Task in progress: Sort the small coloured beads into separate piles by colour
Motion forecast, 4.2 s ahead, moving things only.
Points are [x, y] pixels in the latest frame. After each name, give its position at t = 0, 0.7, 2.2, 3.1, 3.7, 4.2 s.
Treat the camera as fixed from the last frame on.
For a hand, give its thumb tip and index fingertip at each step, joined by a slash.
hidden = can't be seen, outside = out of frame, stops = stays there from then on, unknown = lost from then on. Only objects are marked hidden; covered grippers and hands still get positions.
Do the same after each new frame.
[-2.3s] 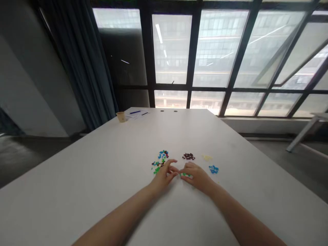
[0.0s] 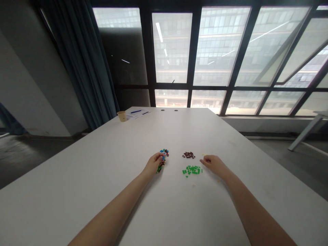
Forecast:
blue bead: [163, 156] [175, 168] [210, 161] hidden hidden hidden
left hand: [164, 157]/[165, 157] [177, 167]/[176, 164] [174, 166]/[174, 162] [159, 156]/[162, 152] [158, 158]/[162, 158] [161, 157]/[164, 157]
right hand: [201, 160]/[209, 165] [183, 173]/[185, 175] [210, 161]/[210, 162] [203, 158]/[204, 162] stops

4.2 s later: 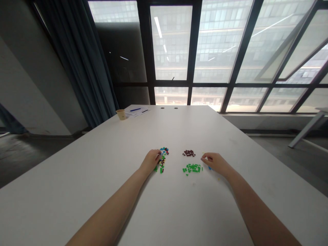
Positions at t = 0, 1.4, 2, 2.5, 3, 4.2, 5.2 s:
blue bead: [160, 154] [190, 161] [209, 163] hidden hidden hidden hidden
blue bead: hidden hidden hidden hidden hidden [160, 154] [178, 167]
left hand: [161, 156]/[164, 155] [180, 168]/[180, 165] [175, 165]/[175, 163] [150, 149]/[154, 145] [160, 155]/[163, 151] [163, 153]/[163, 152] [178, 167]/[175, 164]
right hand: [202, 158]/[203, 162] [192, 163]/[189, 162] [212, 164]/[208, 163] [211, 161]/[205, 160] [208, 160]/[204, 160] [204, 159]/[203, 160] [182, 170]/[180, 169]

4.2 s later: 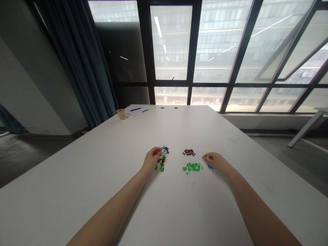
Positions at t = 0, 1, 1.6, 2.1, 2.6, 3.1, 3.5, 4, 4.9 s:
blue bead: [160, 153] [178, 166] [216, 157] hidden hidden hidden hidden hidden hidden
left hand: [163, 152]/[163, 151] [179, 166]/[175, 163] [175, 162]/[174, 161] [168, 155]/[168, 155] [162, 152]/[164, 150] [164, 148]/[169, 147] [166, 149]/[168, 151] unknown
right hand: [204, 158]/[203, 159] [182, 168]/[180, 167] [217, 156]/[216, 157] [220, 152]/[219, 154] [221, 161]/[216, 159] [222, 161]/[215, 160] [221, 160]/[215, 159] [220, 159]/[214, 158] [205, 158]/[202, 158]

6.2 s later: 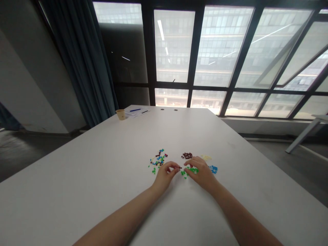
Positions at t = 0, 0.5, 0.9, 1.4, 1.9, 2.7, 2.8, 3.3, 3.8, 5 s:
dark brown bead: [181, 167] [189, 156] hidden hidden hidden hidden hidden hidden hidden hidden
dark brown bead: hidden hidden hidden hidden hidden [174, 161] [176, 162] [177, 166] [181, 170] [193, 155]
left hand: [179, 169]/[180, 169] [168, 160]/[169, 159] [162, 156]/[163, 155] [163, 160]/[169, 153] [164, 160]/[168, 161] [173, 162]/[175, 159] [174, 163]/[176, 159] [175, 166]/[176, 158] [179, 169]/[180, 160] [166, 161]/[170, 157]
right hand: [185, 169]/[184, 167] [188, 156]/[187, 157] [184, 154]/[183, 156] [199, 159]/[197, 161] [203, 159]/[202, 161] [200, 161]/[198, 163] [199, 162]/[197, 164] [194, 165]/[191, 164] [184, 174]/[180, 170] [195, 156]/[194, 155]

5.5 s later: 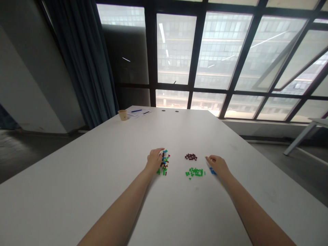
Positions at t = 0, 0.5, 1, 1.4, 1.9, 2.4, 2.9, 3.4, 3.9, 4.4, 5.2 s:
red bead: [169, 155] [172, 157] [176, 160] [180, 163] [185, 166] [187, 168] [224, 158] stops
left hand: [161, 154]/[165, 150] [168, 159]/[171, 162] [169, 158]/[173, 158] [179, 163]/[180, 157] [183, 167]/[182, 153] [186, 169]/[178, 150] [182, 168]/[177, 151] [156, 156]/[160, 154] [161, 159]/[164, 158] [161, 159]/[164, 161] [168, 157]/[169, 155]
right hand: [206, 156]/[209, 163] [206, 157]/[209, 164] [207, 157]/[210, 164] [201, 161]/[203, 167] [189, 170]/[184, 165] [192, 167]/[189, 168] [225, 158]/[223, 158] [225, 153]/[222, 153] [218, 156]/[216, 157] stops

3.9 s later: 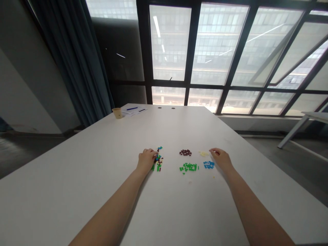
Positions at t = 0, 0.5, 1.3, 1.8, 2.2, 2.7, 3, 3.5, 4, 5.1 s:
blue bead: hidden hidden [162, 153] [169, 159] [173, 164] [179, 168] [205, 153] [203, 161] hidden hidden
left hand: [155, 156]/[159, 155] [155, 156]/[159, 157] [162, 153]/[163, 151] [169, 159]/[171, 154] [172, 163]/[175, 157] [178, 171]/[180, 163] [177, 167]/[177, 161] [175, 165]/[176, 162] [147, 147]/[148, 145] [157, 152]/[160, 153]
right hand: [212, 151]/[210, 152] [211, 151]/[209, 152] [209, 151]/[208, 152] [209, 152]/[207, 153] [197, 155]/[194, 152] [181, 169]/[179, 168] [204, 154]/[203, 154] [204, 158]/[204, 160] [208, 149]/[214, 157] [204, 152]/[211, 158]

